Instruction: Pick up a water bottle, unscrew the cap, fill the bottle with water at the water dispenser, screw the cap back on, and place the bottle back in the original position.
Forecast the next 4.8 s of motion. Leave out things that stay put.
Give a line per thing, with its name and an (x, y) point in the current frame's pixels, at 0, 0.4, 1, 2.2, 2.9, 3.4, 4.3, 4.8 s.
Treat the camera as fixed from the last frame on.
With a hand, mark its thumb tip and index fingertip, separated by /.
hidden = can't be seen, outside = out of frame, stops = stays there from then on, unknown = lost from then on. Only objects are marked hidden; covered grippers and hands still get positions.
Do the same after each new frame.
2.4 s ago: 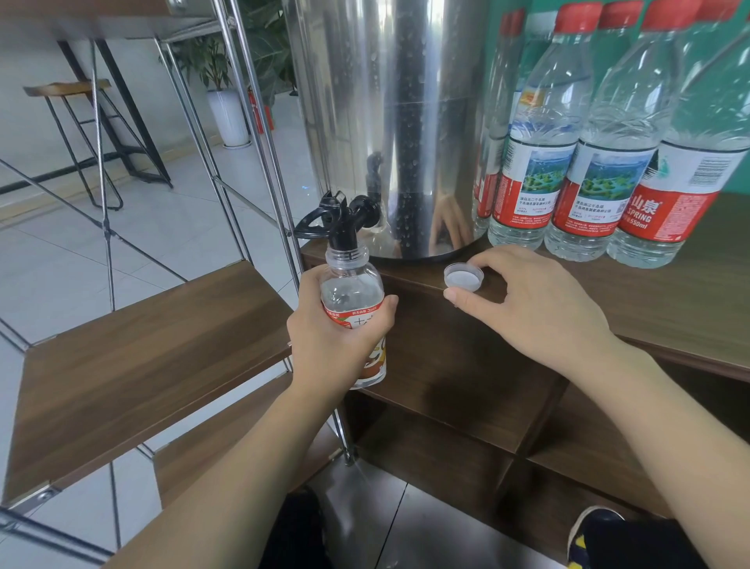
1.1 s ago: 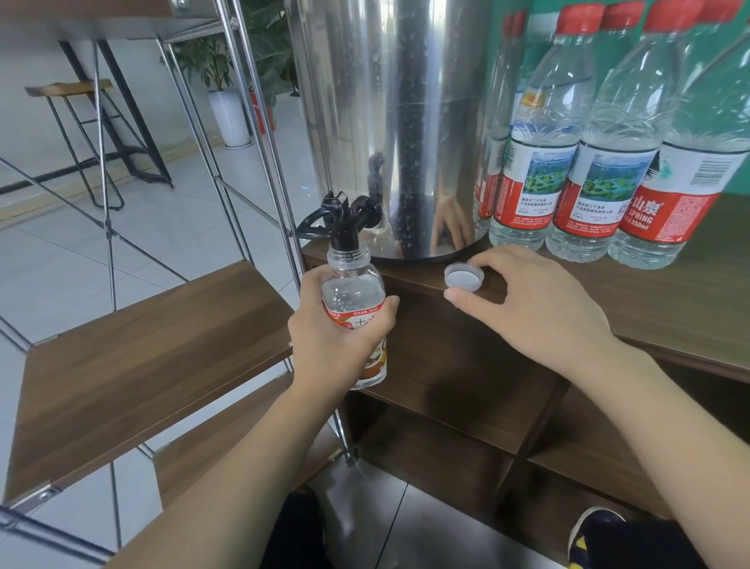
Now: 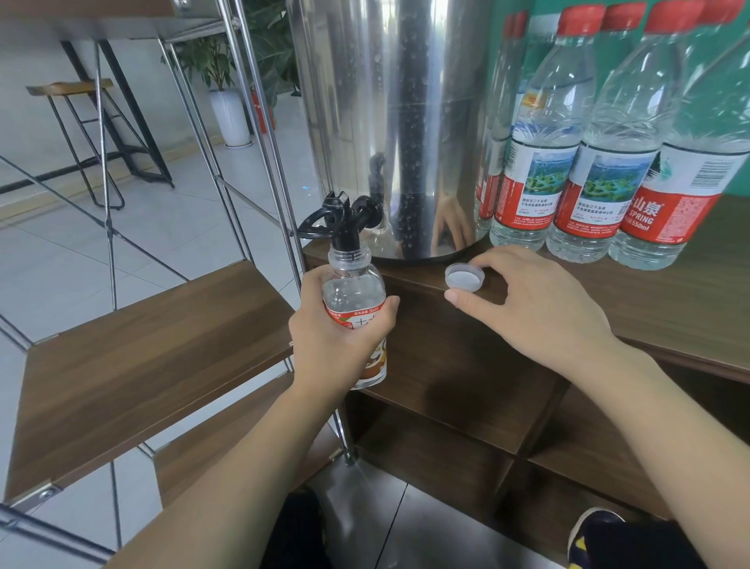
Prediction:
black dispenser tap lever: (315, 224) (315, 224) (315, 224) (315, 224) (315, 224) (315, 224) (323, 221) (316, 195)
right hand: (452, 287)/(466, 268) (452, 288)/(467, 267) (452, 287)/(466, 265) (451, 286)/(467, 265) (449, 288)/(471, 257) (376, 220)/(393, 197) (305, 229)/(329, 219) (302, 187)/(334, 191)

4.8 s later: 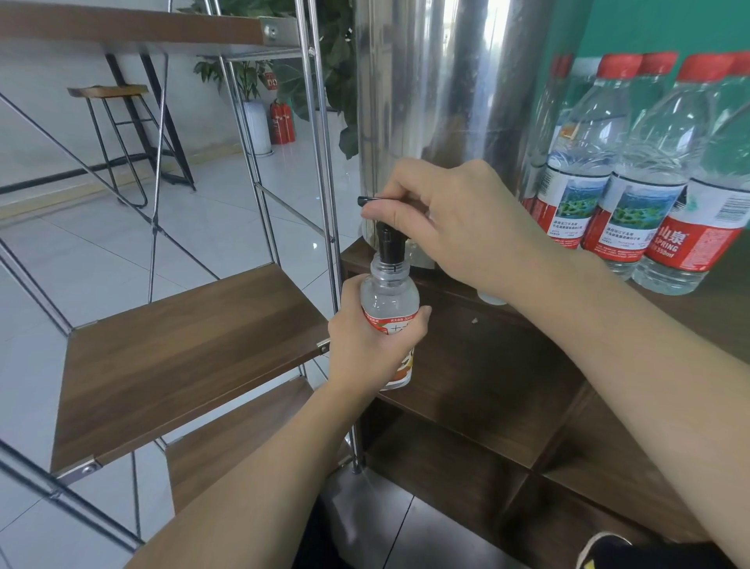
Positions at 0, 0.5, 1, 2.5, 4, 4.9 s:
clear tea bottle with orange and white label: (390, 323) (392, 324) (391, 323) (418, 375) (475, 408) (516, 434)
translucent white bottle cap: (492, 298) (492, 298) (492, 298) (442, 306) (517, 336) (582, 360)
black dispenser tap lever: (377, 206) (383, 195) (391, 188) stops
left hand: (428, 307)/(378, 274) (428, 308)/(379, 275) (429, 308)/(380, 275) (461, 368)/(419, 313) (521, 415)/(495, 349) (570, 453)/(544, 377)
right hand: (369, 198)/(392, 204) (372, 181)/(394, 198) (432, 154)/(436, 191) (439, 331)/(426, 291) (531, 355)/(497, 327) (566, 384)/(563, 364)

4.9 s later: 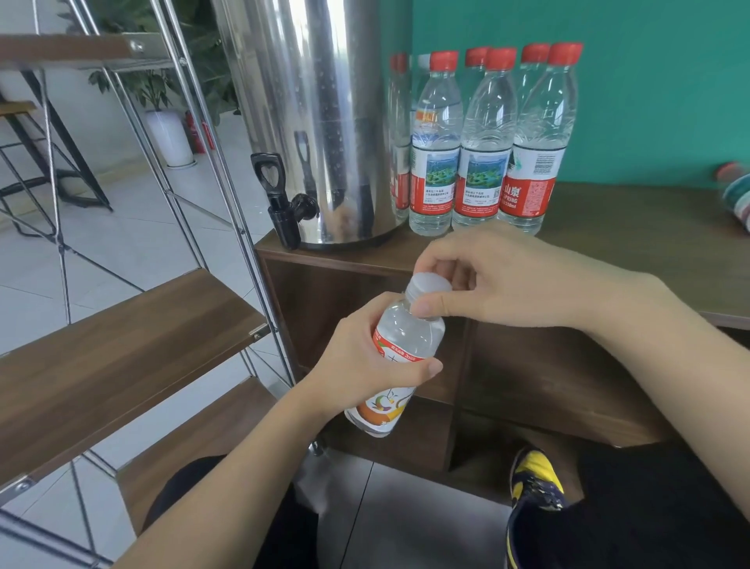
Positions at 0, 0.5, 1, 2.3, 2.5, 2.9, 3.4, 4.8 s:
clear tea bottle with orange and white label: (400, 358) (396, 358) (389, 358) (384, 351) (385, 352) (384, 352) (392, 341) (382, 338)
translucent white bottle cap: (429, 287) (425, 266) (406, 284) (397, 280) (396, 276) (400, 283) (399, 264) (389, 261)
left hand: (435, 361)/(419, 311) (429, 356)/(414, 305) (421, 356)/(405, 303) (418, 352)/(396, 297) (420, 349)/(395, 296) (420, 352)/(395, 298) (434, 338)/(394, 283) (413, 337)/(393, 286)
right hand: (412, 304)/(418, 294) (442, 281)/(396, 262) (414, 296)/(381, 279) (393, 300)/(377, 277) (371, 297)/(411, 278) (385, 296)/(400, 287) (367, 269)/(428, 268) (404, 272)/(360, 257)

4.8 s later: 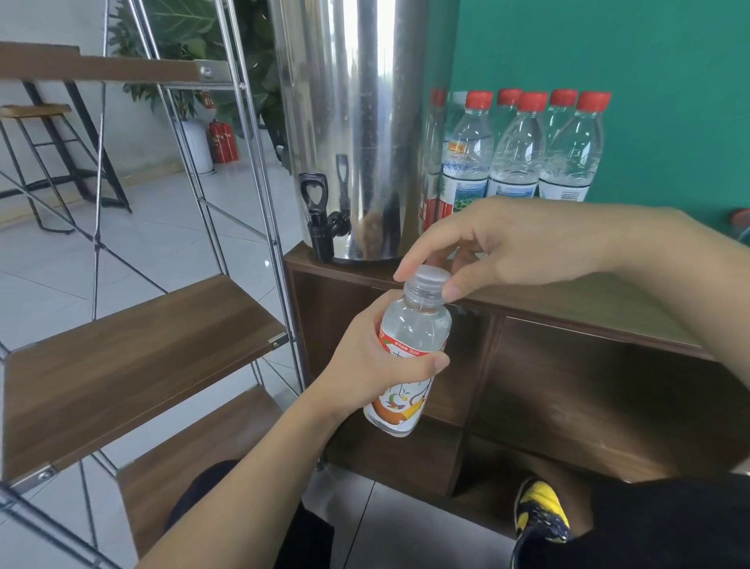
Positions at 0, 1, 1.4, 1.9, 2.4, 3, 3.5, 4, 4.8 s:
clear tea bottle with orange and white label: (410, 354) (407, 352) (418, 329) (580, 246) (715, 223) (675, 219) (611, 192) (617, 193) (617, 193)
translucent white bottle cap: (429, 282) (426, 278) (434, 264) (606, 160) (746, 149) (715, 146) (633, 131) stops
empty red-capped water bottle: (743, 225) (743, 225) (743, 225) (743, 225) (743, 225) (743, 225) (743, 225) (743, 225) (614, 266)
left hand: (443, 356)/(421, 305) (443, 352)/(419, 296) (459, 329)/(412, 276) (586, 245)/(542, 205) (708, 220)/(664, 194) (562, 276)/(540, 267) (558, 274)/(543, 274) (558, 275)/(546, 276) (551, 266)/(544, 259)
right hand: (441, 293)/(400, 276) (409, 282)/(424, 273) (410, 261)/(452, 267) (601, 275)/(609, 280) (670, 309)/(662, 295) (607, 277)/(623, 260) (590, 237)/(585, 251) (737, 233)/(744, 240) (639, 277)/(630, 263)

